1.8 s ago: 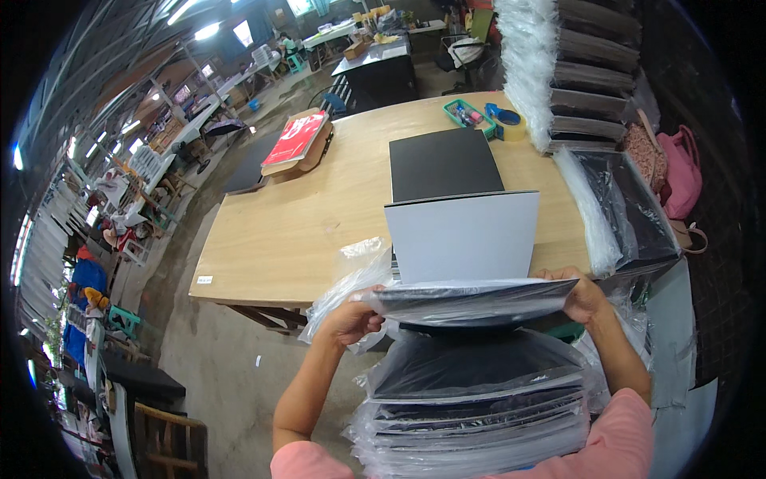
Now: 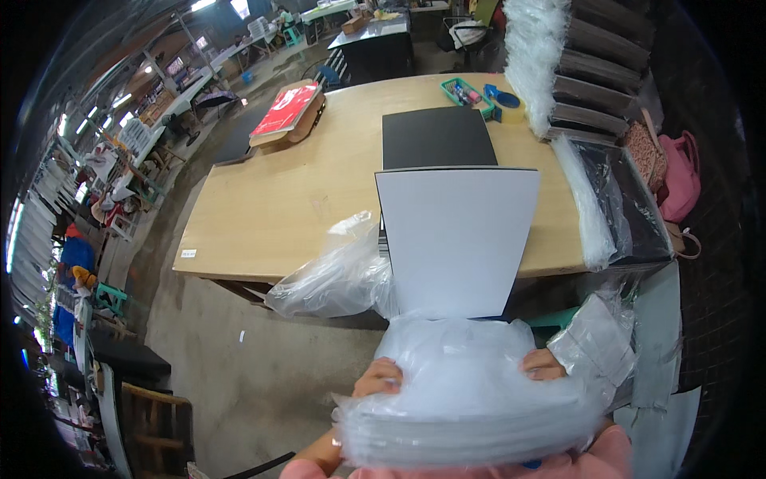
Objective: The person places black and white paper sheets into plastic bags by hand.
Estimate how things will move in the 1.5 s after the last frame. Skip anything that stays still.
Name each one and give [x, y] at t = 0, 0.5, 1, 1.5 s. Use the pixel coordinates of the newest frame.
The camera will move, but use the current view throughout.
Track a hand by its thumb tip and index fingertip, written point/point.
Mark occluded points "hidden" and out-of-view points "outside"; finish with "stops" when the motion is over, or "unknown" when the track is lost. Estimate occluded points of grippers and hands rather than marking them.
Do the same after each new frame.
paper sheets in a clear plastic bag: [461, 369] [442, 383] stops
empty clear plastic bag: [335, 283] [335, 283] [326, 291] [316, 286]
left hand: [388, 399]/[396, 389] [286, 316]/[277, 312] [273, 301]/[283, 296] [287, 273]/[275, 273]
right hand: [532, 384]/[522, 371] [522, 330]/[506, 303] [298, 268]/[301, 257] [295, 256]/[296, 250]

